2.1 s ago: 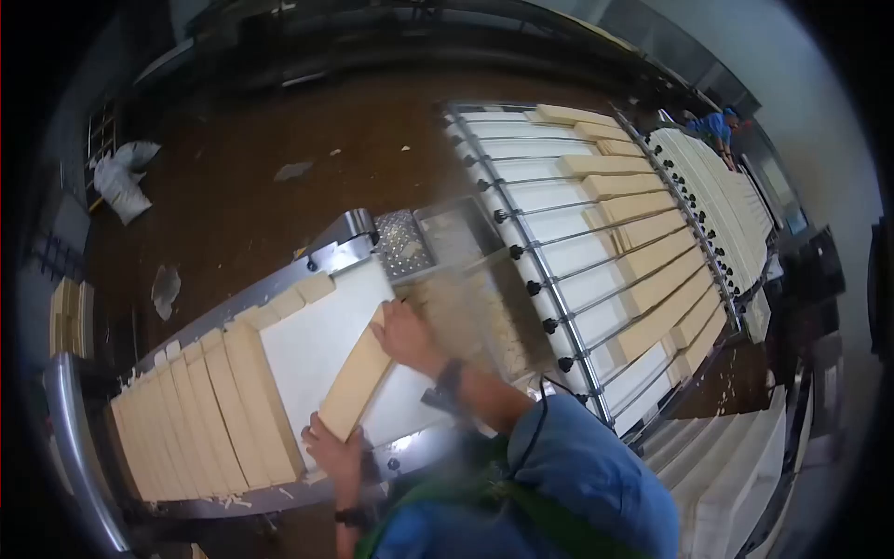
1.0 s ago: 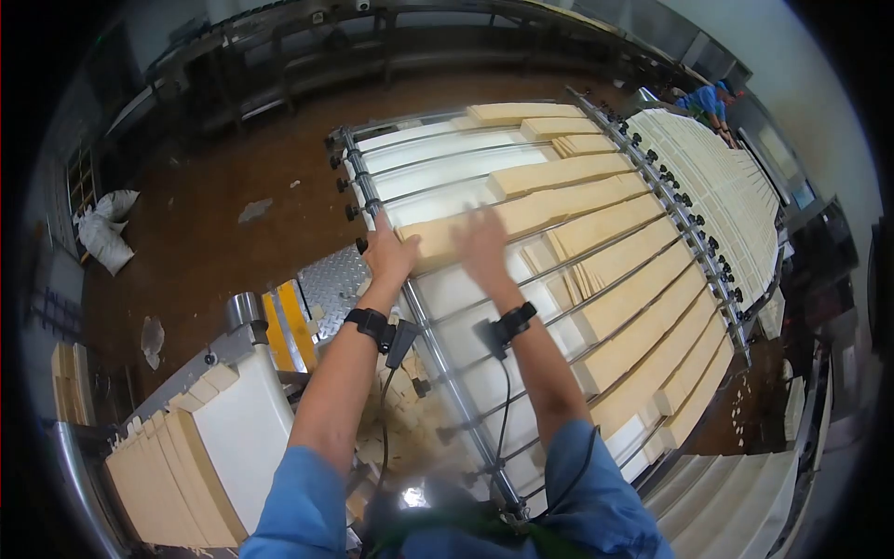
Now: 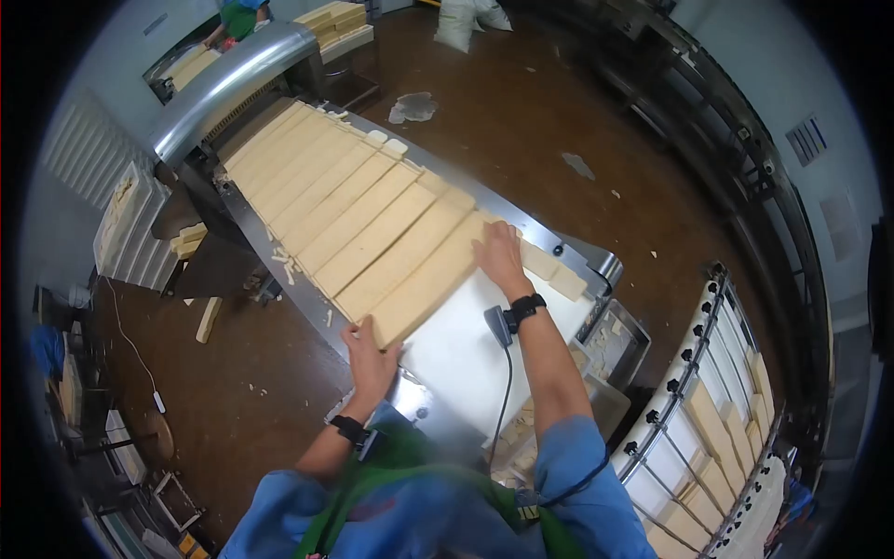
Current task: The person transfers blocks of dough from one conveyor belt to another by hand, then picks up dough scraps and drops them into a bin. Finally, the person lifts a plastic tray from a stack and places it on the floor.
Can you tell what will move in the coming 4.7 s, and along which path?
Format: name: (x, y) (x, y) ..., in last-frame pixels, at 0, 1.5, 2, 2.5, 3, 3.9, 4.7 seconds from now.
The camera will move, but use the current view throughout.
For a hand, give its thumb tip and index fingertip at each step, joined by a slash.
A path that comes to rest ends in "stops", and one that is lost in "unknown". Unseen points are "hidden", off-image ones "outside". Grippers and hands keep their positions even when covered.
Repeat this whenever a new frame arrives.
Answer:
long pale dough block: (426, 284) (668, 462) (674, 467) (678, 472) (689, 480) stops
long pale dough block: (401, 260) (401, 260) (401, 260) (401, 260) (401, 260) (450, 296) (489, 338)
left hand: (397, 345)/(367, 316) (651, 471)/(685, 445) (673, 474)/(698, 446) (668, 483)/(690, 459) (666, 461)/(681, 442) (404, 358)/(379, 331) (448, 379)/(437, 326)
right hand: (475, 243)/(484, 230) (701, 473)/(698, 480) (697, 478)/(701, 490) (700, 481)/(701, 493) (676, 465)/(691, 465) (509, 276)/(521, 253) (550, 312)/(571, 309)

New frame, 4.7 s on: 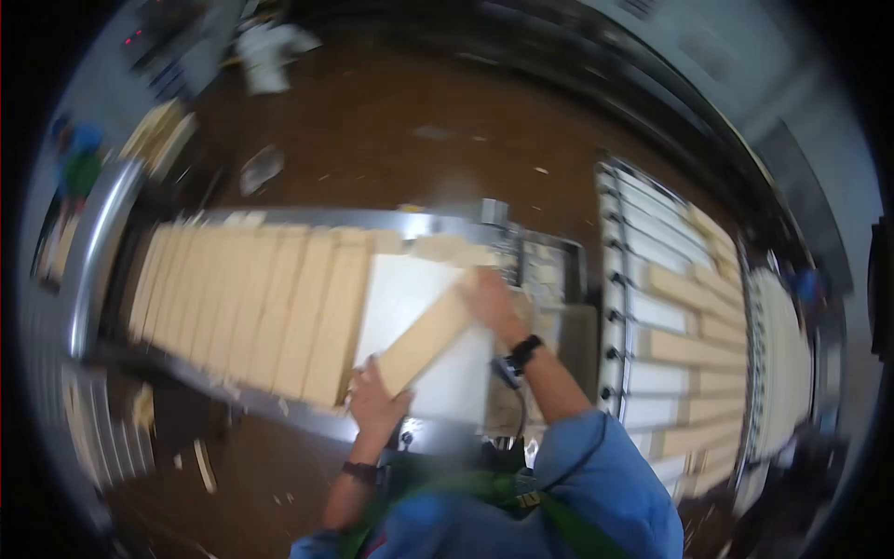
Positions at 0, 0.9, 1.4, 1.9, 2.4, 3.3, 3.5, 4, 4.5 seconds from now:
long pale dough block: (423, 338) (658, 309) (665, 312) (662, 311) (683, 319) stops
long pale dough block: (339, 319) (339, 319) (339, 319) (339, 319) (339, 319) (430, 337) (440, 336) (644, 385) (668, 378)
left hand: (408, 396)/(369, 358) (651, 319)/(663, 288) (666, 315)/(670, 280) (648, 302)/(658, 274) (399, 389)/(372, 373) (418, 392)/(380, 351) (418, 394)/(391, 357) (618, 405)/(639, 373) (654, 382)/(658, 354)
right hand: (459, 286)/(477, 271) (692, 304)/(695, 311) (702, 311)/(714, 312) (676, 312)/(688, 300) (455, 288)/(453, 264) (472, 286)/(489, 278) (487, 300)/(505, 291) (695, 377)/(699, 376) (679, 376)/(696, 369)

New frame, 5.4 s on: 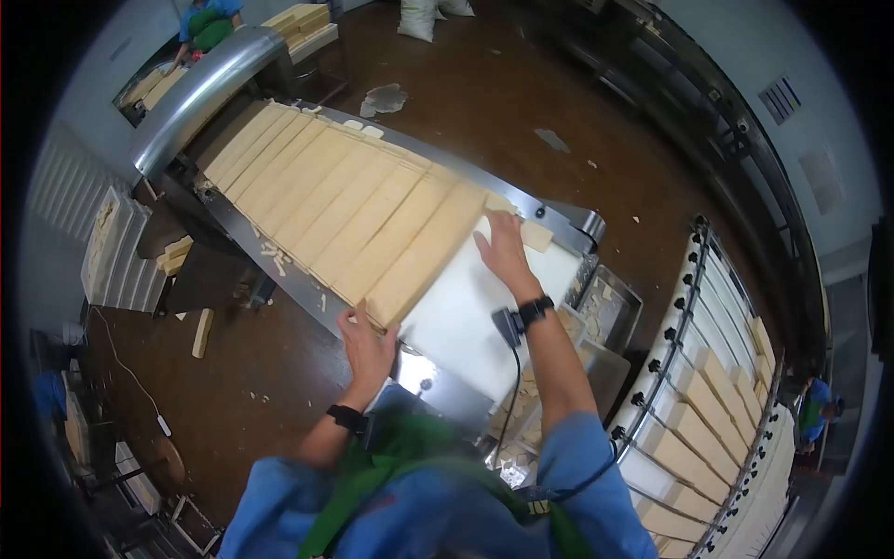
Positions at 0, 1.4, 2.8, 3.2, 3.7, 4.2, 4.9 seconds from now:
long pale dough block: (425, 257) (636, 461) (663, 488) stops
long pale dough block: (391, 240) (391, 240) (391, 240) (407, 244) (474, 296) (593, 434) (630, 542)
left hand: (395, 329)/(363, 302) (611, 461)/(643, 440) (385, 312)/(353, 287) (387, 298)/(358, 271) (425, 319)/(418, 276) (545, 422)/(575, 397) (610, 552)/(638, 540)
right hand: (477, 234)/(486, 210) (686, 482)/(689, 484) (481, 248)/(488, 222) (435, 189)/(449, 183) (536, 274)/(547, 281) (640, 454)/(649, 461) (660, 545)/(655, 543)

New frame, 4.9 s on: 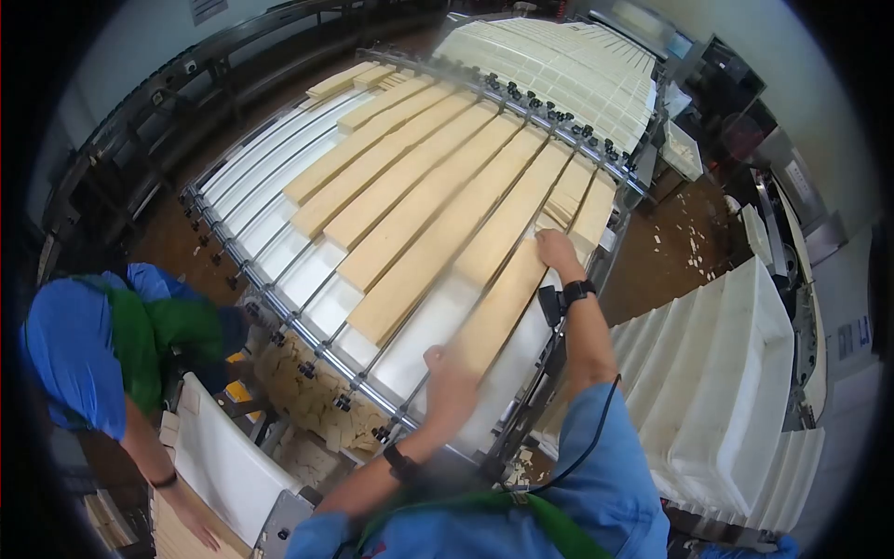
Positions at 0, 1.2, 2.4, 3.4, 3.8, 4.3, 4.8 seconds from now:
long pale dough block: (500, 307) (520, 271) (515, 286) (516, 283) (533, 253) stops
flat dough scrap: hidden hidden hidden (548, 209) (594, 213) (591, 230) (497, 352)
left hand: (476, 374)/(461, 335) (493, 314)/(471, 281) (477, 348)/(475, 339) (481, 352)/(479, 334) (499, 335)/(501, 297) (464, 358)/(480, 327) (488, 338)/(489, 309)
right hand: (537, 235)/(536, 240) (547, 227)/(556, 207) (554, 213)/(554, 215) (555, 210)/(554, 205) (584, 214)/(597, 208) (600, 216)/(592, 210) (567, 208)/(568, 197)

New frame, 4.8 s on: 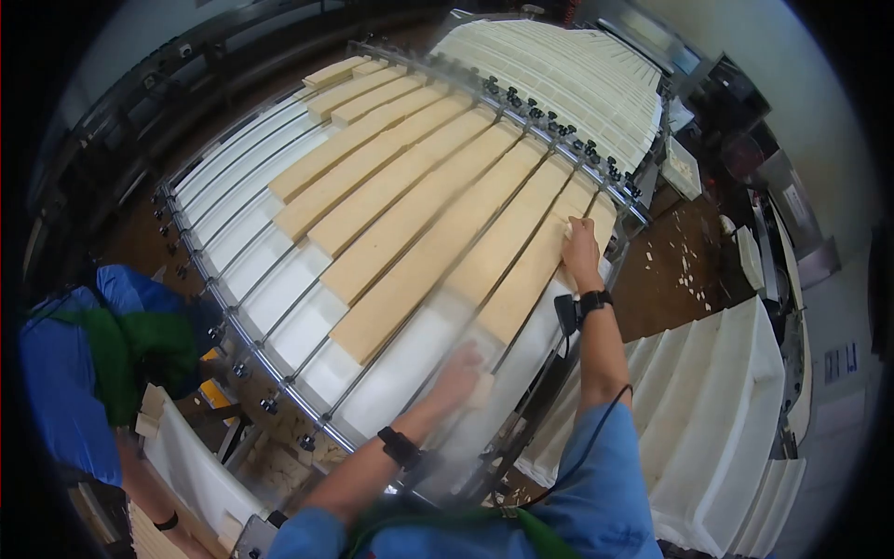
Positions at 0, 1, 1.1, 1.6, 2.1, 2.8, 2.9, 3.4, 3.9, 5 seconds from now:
flat dough scrap: (479, 390) (487, 385) (485, 392) (484, 390) (484, 388) (422, 433) (417, 442) (471, 394) (570, 409) hidden
bunch of dough slices: hidden (557, 222) (554, 227) (555, 219) (574, 211) (540, 329) (488, 348) (489, 394) (572, 409) hidden
left hand: (470, 375)/(473, 343) (480, 370)/(477, 339) (476, 375)/(474, 349) (477, 376)/(473, 350) (479, 375)/(474, 348) (418, 422)/(445, 399) (413, 432)/(439, 414) (480, 409)/(481, 368) (498, 343)/(486, 323) (500, 334)/(487, 320)
right hand: (567, 234)/(570, 222) (562, 238)/(563, 233) (564, 241)/(564, 236) (565, 220)/(567, 211) (582, 213)/(588, 208) (533, 331)/(530, 309) (484, 349)/(478, 329) (495, 403)/(491, 376) (573, 407)/(584, 398) (550, 220)/(562, 218)

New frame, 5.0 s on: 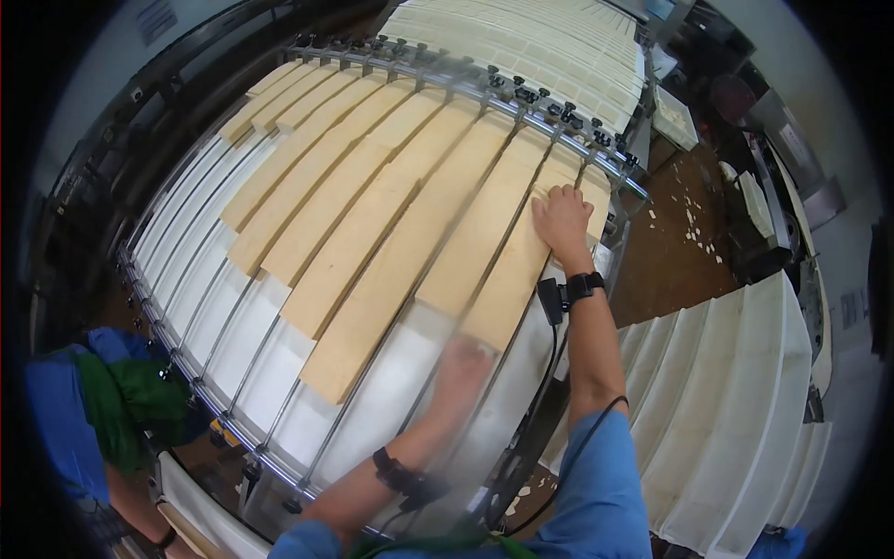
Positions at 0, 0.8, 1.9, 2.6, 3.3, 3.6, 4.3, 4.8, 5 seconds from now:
long pale dough block: (508, 282) (498, 295) (532, 250) stops
long pale dough block: hidden hidden hidden outside outside (201, 549) (265, 530) (539, 382) (543, 346)
bunch of dough slices: (548, 196) (542, 204) (509, 377) outside stops
left hand: (488, 359)/(473, 340) (478, 384)/(463, 364) (393, 498)/(397, 467) outside outside outside outside/(224, 547) (523, 471)/(511, 439) (526, 446)/(505, 406)
right hand: (536, 202)/(551, 198) (550, 202)/(552, 206) (491, 402)/(473, 379) (198, 543)/(183, 533) (170, 536)/(162, 527) (164, 507)/(162, 496) (287, 501)/(299, 485) (591, 267)/(585, 270) (571, 240)/(575, 249)

